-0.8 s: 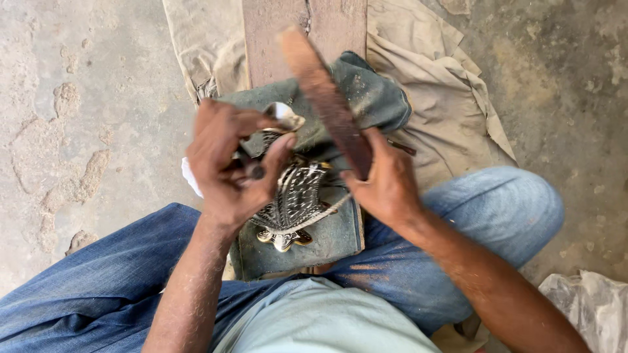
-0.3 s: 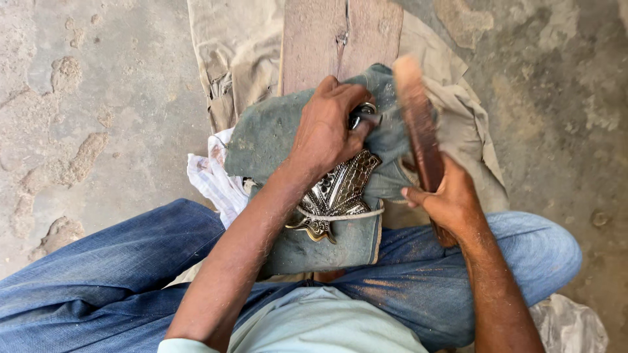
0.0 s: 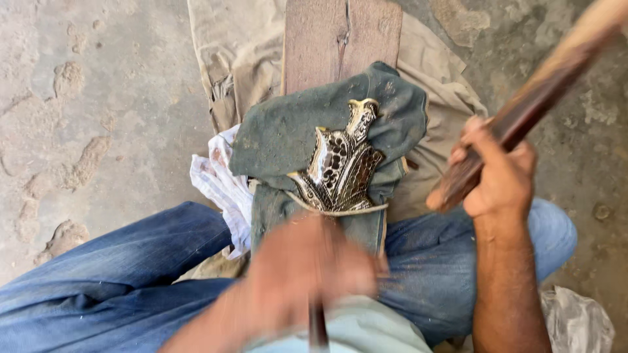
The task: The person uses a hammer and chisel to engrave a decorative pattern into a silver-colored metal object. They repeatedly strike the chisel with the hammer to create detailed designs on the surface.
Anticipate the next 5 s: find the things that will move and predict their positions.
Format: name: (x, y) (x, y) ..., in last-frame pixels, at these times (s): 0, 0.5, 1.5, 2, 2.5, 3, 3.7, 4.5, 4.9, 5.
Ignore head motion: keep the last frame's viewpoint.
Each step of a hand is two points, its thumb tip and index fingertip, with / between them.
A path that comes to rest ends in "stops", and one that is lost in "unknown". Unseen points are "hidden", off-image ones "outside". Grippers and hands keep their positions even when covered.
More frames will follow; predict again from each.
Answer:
wooden mallet stick: (535, 98) (515, 120) (468, 126) (509, 143) (441, 19) (366, 74) (364, 77) (452, 37) (472, 34) (433, 99)
small metal chisel: (317, 319) (312, 266) (305, 182) (306, 134) (299, 129) (302, 126) (306, 128) (318, 129) stops
left hand: (357, 275)/(370, 266) outside (309, 209)/(310, 189) (318, 160)/(309, 133) (316, 151)/(295, 120) (316, 149)/(296, 117) (320, 154)/(303, 119) (325, 157)/(316, 118) stops
right hand: (468, 125)/(476, 124) (512, 106)/(499, 116) (454, 146)/(445, 138) (460, 161)/(484, 102) (437, 82)/(429, 38) (410, 68)/(380, 42) (427, 89)/(399, 63) (469, 99)/(442, 73) (486, 109)/(461, 89) (485, 109)/(459, 91)

